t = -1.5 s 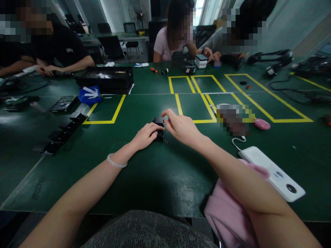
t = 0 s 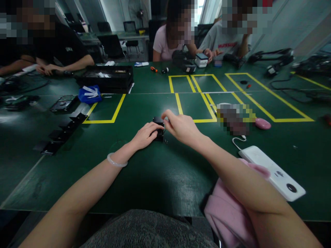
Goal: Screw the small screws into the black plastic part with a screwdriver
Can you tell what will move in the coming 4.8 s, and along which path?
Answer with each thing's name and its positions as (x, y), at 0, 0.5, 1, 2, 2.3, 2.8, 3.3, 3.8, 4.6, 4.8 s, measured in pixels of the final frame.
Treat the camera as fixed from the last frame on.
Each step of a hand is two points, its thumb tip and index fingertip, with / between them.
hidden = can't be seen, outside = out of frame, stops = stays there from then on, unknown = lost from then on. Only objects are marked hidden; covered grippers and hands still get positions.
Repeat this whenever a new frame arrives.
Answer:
left hand: (157, 132)/(163, 129) (157, 132)/(163, 130) (157, 132)/(163, 130) (157, 132)/(163, 130) (157, 132)/(163, 130) (157, 132)/(163, 130) (156, 130)/(159, 131) (154, 124)/(158, 130) (157, 130)/(159, 130) (157, 131)/(159, 130)

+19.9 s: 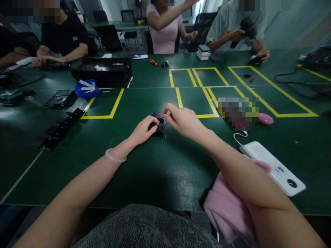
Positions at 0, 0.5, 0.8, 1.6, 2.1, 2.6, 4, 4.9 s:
left hand: (156, 127)/(158, 126) (157, 126)/(158, 126) (156, 126)/(158, 126) (156, 126)/(158, 126) (156, 126)/(158, 126) (156, 126)/(158, 126) (156, 126)/(158, 126) (160, 133)/(161, 129)

